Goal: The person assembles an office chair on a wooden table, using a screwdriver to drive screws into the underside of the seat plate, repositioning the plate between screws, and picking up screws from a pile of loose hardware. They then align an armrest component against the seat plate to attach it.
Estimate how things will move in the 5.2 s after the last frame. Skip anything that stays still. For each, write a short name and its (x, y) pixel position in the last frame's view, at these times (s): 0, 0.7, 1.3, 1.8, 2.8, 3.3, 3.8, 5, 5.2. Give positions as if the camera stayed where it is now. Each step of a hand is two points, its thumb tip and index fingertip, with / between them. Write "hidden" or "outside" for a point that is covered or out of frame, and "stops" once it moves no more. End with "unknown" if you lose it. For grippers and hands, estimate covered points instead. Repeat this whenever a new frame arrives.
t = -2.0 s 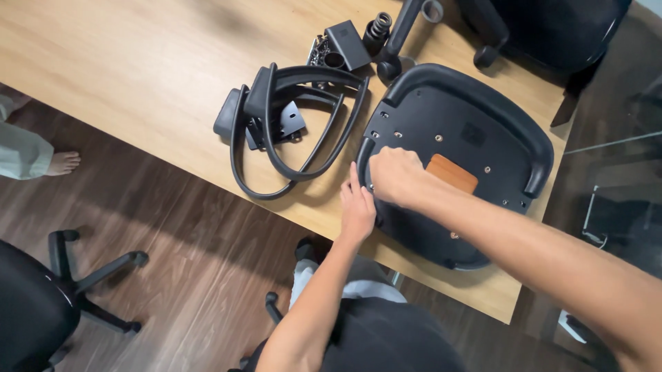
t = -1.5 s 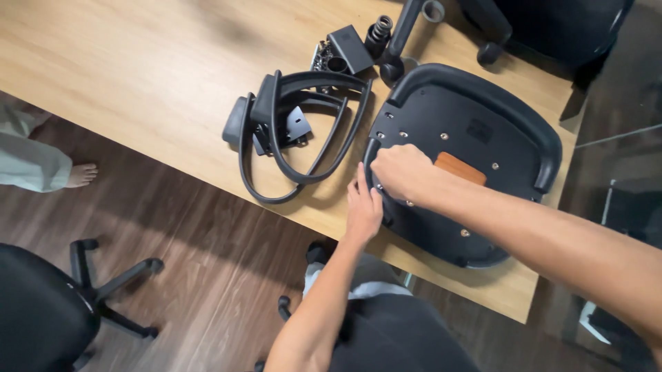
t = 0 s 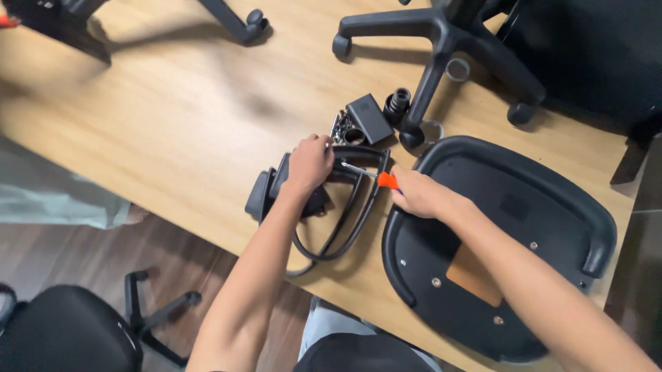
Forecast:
orange and blue screwdriver: (385, 180) (355, 127) (351, 135) (369, 140) (386, 144) (490, 226) (567, 321) outside outside
small silver screw: hidden hidden hidden (331, 126) (357, 122) (451, 188) (520, 270) (524, 328) (527, 317)
left hand: (330, 150)/(330, 144) (334, 168)/(334, 149) (336, 169)/(336, 151) (330, 134)/(333, 130) (358, 125)/(355, 129) (443, 183)/(450, 183) (512, 261)/(517, 267) (528, 321)/(530, 323) (520, 310)/(525, 312)
right hand: (391, 191)/(395, 182) (354, 139)/(362, 128) (350, 145)/(358, 129) (358, 150)/(377, 141) (379, 147)/(390, 148) (480, 230)/(491, 231) (559, 330)/(567, 331) outside outside

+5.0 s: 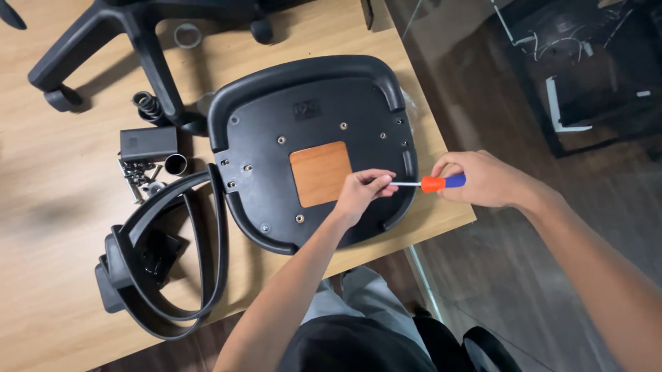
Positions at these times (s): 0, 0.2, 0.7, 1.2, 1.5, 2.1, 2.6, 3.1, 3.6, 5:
orange and blue screwdriver: (427, 184) (428, 175) (426, 171) (428, 181) (421, 181) (410, 181) (408, 182) (409, 182) (414, 185) (417, 187)
small silver screw: (389, 184) (385, 174) (379, 174) (393, 193) stops
left hand: (387, 176)/(392, 175) (377, 174)/(383, 171) (373, 177)/(374, 169) (390, 196)/(391, 187) (399, 195)/(402, 185) (393, 192)/(402, 183) (392, 204)/(398, 183) (392, 204)/(388, 163) stops
right hand: (446, 195)/(439, 179) (443, 186)/(440, 170) (443, 183)/(439, 167) (440, 185)/(433, 172) (425, 187)/(425, 171) (413, 186)/(414, 174) (416, 183)/(414, 173) (428, 183)/(418, 160) (433, 190)/(422, 162) (425, 182)/(430, 169)

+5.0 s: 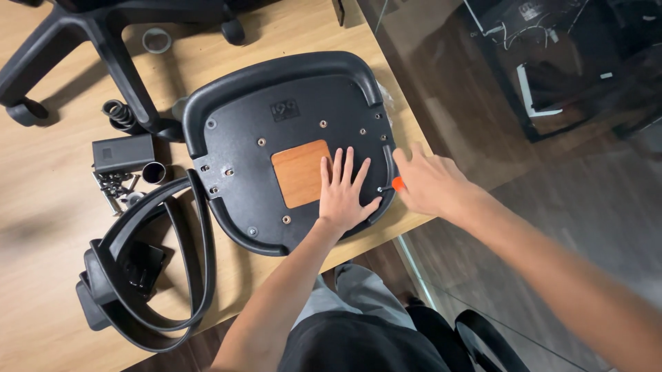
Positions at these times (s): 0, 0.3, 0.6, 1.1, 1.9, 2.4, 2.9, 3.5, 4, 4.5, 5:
right hand: (405, 177)/(410, 164) (399, 184)/(401, 165) (393, 169)/(406, 160) (394, 158)/(410, 156) (411, 184)/(408, 168) (397, 187)/(408, 166) (409, 178)/(416, 161) (395, 178)/(415, 170) (385, 178)/(405, 175) (402, 188)/(418, 178) (398, 177)/(423, 181)

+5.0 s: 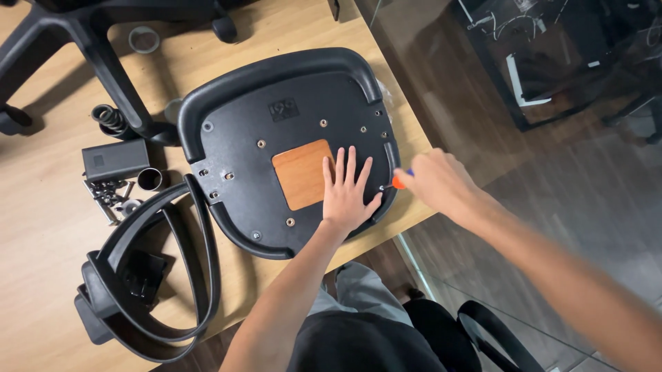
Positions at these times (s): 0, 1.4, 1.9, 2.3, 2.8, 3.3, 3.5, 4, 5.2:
orange and blue screwdriver: (399, 181) (398, 182) (404, 183) (391, 181) (392, 182) (393, 183) (400, 184) (397, 184) (322, 137)
left hand: (379, 195)/(368, 158) (379, 194)/(369, 156) (379, 193)/(369, 155) (379, 192)/(368, 156) (381, 193)/(370, 156) (382, 194)/(371, 158) (381, 194)/(371, 157) (381, 193)/(371, 157) (343, 174)/(342, 158)
right hand: (397, 176)/(423, 178) (397, 186)/(421, 179) (405, 191)/(425, 186) (397, 182)/(403, 176) (394, 183)/(406, 179) (407, 184)/(411, 184) (403, 190)/(411, 181) (403, 185)/(418, 192) (322, 147)/(345, 127)

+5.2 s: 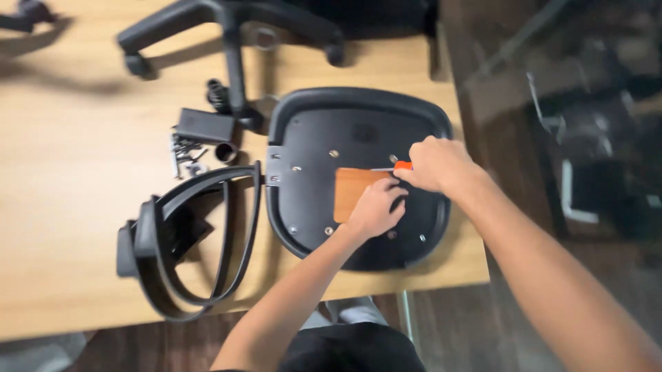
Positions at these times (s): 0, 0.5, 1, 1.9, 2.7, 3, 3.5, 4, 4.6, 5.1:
orange and blue screwdriver: (402, 167) (272, 148) (194, 148) (196, 134) (175, 106) (175, 99) (178, 94) (173, 90) (241, 86) (285, 97)
black rectangular plastic cover: (205, 126) (205, 126) (205, 126) (202, 130) (186, 114) (190, 111) (188, 106) (177, 105) stops
small silver screw: hidden hidden hidden hidden hidden hidden hidden (167, 132) (220, 118) (268, 127)
left hand: (402, 206)/(406, 193) (242, 160)/(251, 150) (146, 172)/(149, 163) (175, 160)/(174, 156) (176, 139)/(170, 133) (186, 144)/(179, 136) (189, 145)/(185, 145) (171, 132)/(175, 133) (226, 123)/(225, 116) (271, 130)/(273, 123)
right hand: (401, 175)/(425, 166) (275, 155)/(286, 146) (195, 153)/(208, 145) (194, 144)/(197, 131) (168, 124)/(180, 95) (167, 117)/(183, 88) (165, 109)/(190, 86) (167, 97)/(177, 86) (254, 92)/(248, 76) (298, 97)/(293, 86)

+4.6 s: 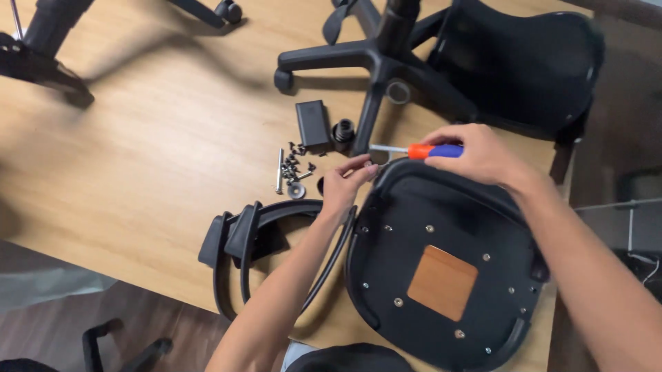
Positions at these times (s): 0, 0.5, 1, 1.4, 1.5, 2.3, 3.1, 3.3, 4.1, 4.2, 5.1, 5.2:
orange and blue screwdriver: (418, 151) (470, 188) (469, 189) (443, 174) (440, 169) (428, 160) (424, 161) (422, 158) (427, 159) (423, 162) (419, 161) (416, 166)
small silver screw: (370, 162) (413, 190) (423, 195) (416, 185) (414, 181) stops
left hand: (373, 168)/(370, 157) (414, 193)/(415, 185) (423, 200)/(423, 193) (416, 191)/(414, 181) (414, 188)/(412, 178) (405, 185)/(400, 157) (402, 181)/(411, 155) (401, 179)/(413, 156) (404, 176)/(388, 164) stops
right hand: (432, 164)/(427, 142) (487, 196)/(481, 179) (475, 191)/(474, 180) (443, 175)/(449, 163) (441, 173)/(446, 158) (423, 168)/(425, 153) (418, 160)/(421, 150) (418, 158)/(422, 147) (431, 150)/(437, 136) (425, 159)/(425, 142) (410, 140)/(423, 142) (415, 144)/(422, 135)

